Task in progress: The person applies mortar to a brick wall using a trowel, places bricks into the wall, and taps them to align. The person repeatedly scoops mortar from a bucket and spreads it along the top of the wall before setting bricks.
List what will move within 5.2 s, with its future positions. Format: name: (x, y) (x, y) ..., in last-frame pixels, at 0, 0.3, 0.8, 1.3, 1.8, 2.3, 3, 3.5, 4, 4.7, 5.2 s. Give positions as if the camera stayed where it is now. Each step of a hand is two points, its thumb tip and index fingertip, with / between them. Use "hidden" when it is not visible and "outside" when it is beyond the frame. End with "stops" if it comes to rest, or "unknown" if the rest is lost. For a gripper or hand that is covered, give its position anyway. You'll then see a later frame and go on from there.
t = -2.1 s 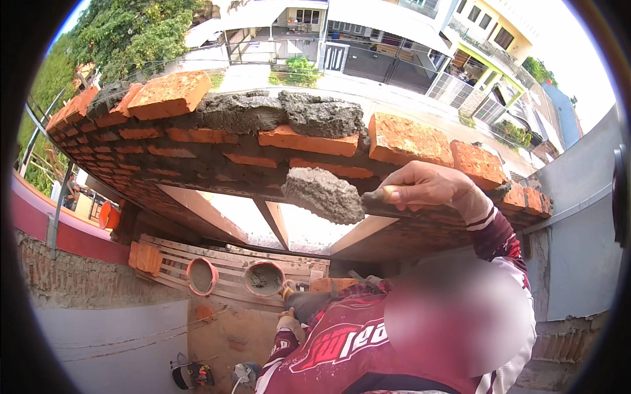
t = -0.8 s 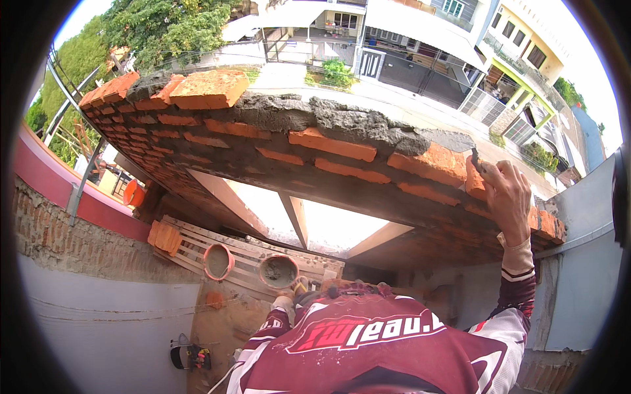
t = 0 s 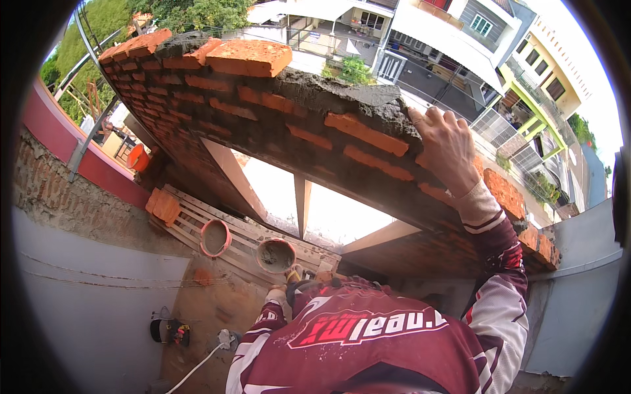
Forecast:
steel trowel with wooden handle: (388, 98) (410, 125) (361, 269) (363, 279) (331, 262) (275, 260) (334, 246) (333, 262) (359, 254) (481, 157) (399, 218)
orange mortar bucket with wire handle: (276, 256) (276, 256) (276, 256) (276, 253) (267, 251) (267, 254) (318, 231) (327, 234) (347, 231) (351, 239) (342, 236)
left hand: (287, 288)/(284, 290) (293, 290)/(288, 293) (288, 283)/(282, 287) (273, 265)/(274, 272) (272, 262)/(270, 270) (244, 267)/(241, 274) (289, 231)/(286, 234) (300, 223)/(298, 222) (311, 230)/(308, 227) (318, 238)/(316, 233) (314, 235)/(313, 217)
right hand: (422, 141)/(413, 110) (435, 165)/(432, 142) (370, 276)/(370, 267) (369, 289)/(374, 284) (338, 265)/(336, 255) (295, 261)/(293, 255) (353, 254)/(350, 244) (338, 266)/(341, 272) (375, 263)/(378, 271) (500, 188)/(499, 177) (420, 243)/(423, 233)

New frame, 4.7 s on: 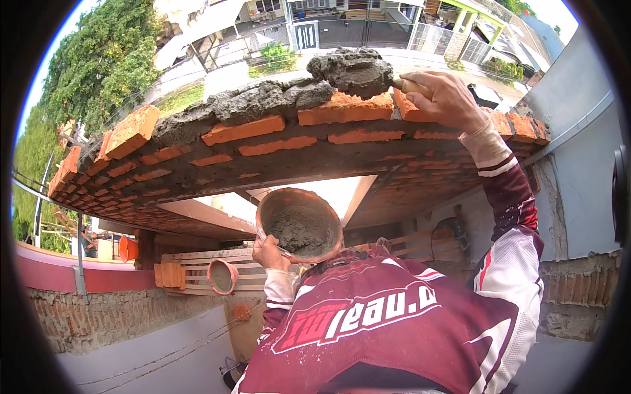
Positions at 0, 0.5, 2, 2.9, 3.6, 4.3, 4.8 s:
steel trowel with wooden handle: (367, 77) (325, 184) (313, 247) (321, 240) (405, 100) (441, 87) (318, 197)
orange mortar bucket with wire handle: (299, 225) (289, 226) (293, 223) (297, 215) (316, 218) (291, 230) (294, 222)
left hand: (273, 238)/(270, 235) (269, 238)/(260, 222) (269, 221)/(267, 221) (273, 220)/(271, 219) (283, 231)/(280, 220) (264, 243)/(259, 237) (272, 233)/(270, 228)
right hand: (409, 94)/(403, 83) (360, 196)/(360, 185) (318, 249)/(323, 254) (329, 244)/(334, 249) (447, 113)/(442, 119) (478, 106)/(474, 97) (354, 207)/(356, 199)

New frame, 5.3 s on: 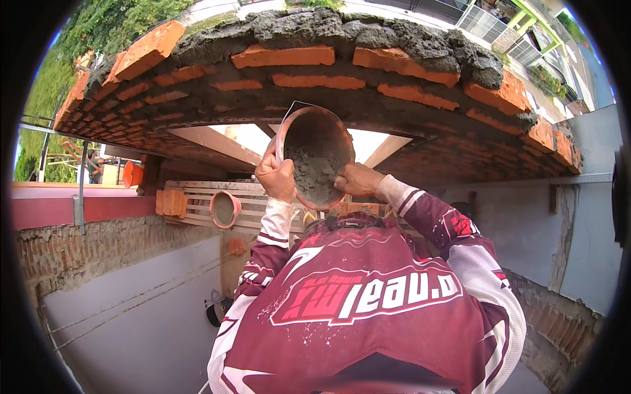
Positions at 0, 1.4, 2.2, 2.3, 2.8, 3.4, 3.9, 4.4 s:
steel trowel with wooden handle: (329, 177) (337, 189) (415, 16) (415, 24) (456, 49) (497, 67) (524, 85) (474, 37)
orange mortar bucket with wire handle: (314, 158) (316, 161) (307, 174) (304, 176) (294, 180) stops
left hand: (286, 163)/(278, 173) (295, 163)/(291, 170) (279, 182)/(276, 182) (276, 185)/(273, 180) (269, 190)/(266, 186) stops
right hand: (338, 182)/(344, 181) (349, 188)/(355, 185) (463, 57)/(457, 46) (463, 58)/(458, 45) (497, 88)/(491, 69) (534, 109)/(528, 88) (551, 127)/(546, 111) (502, 66)/(502, 65)

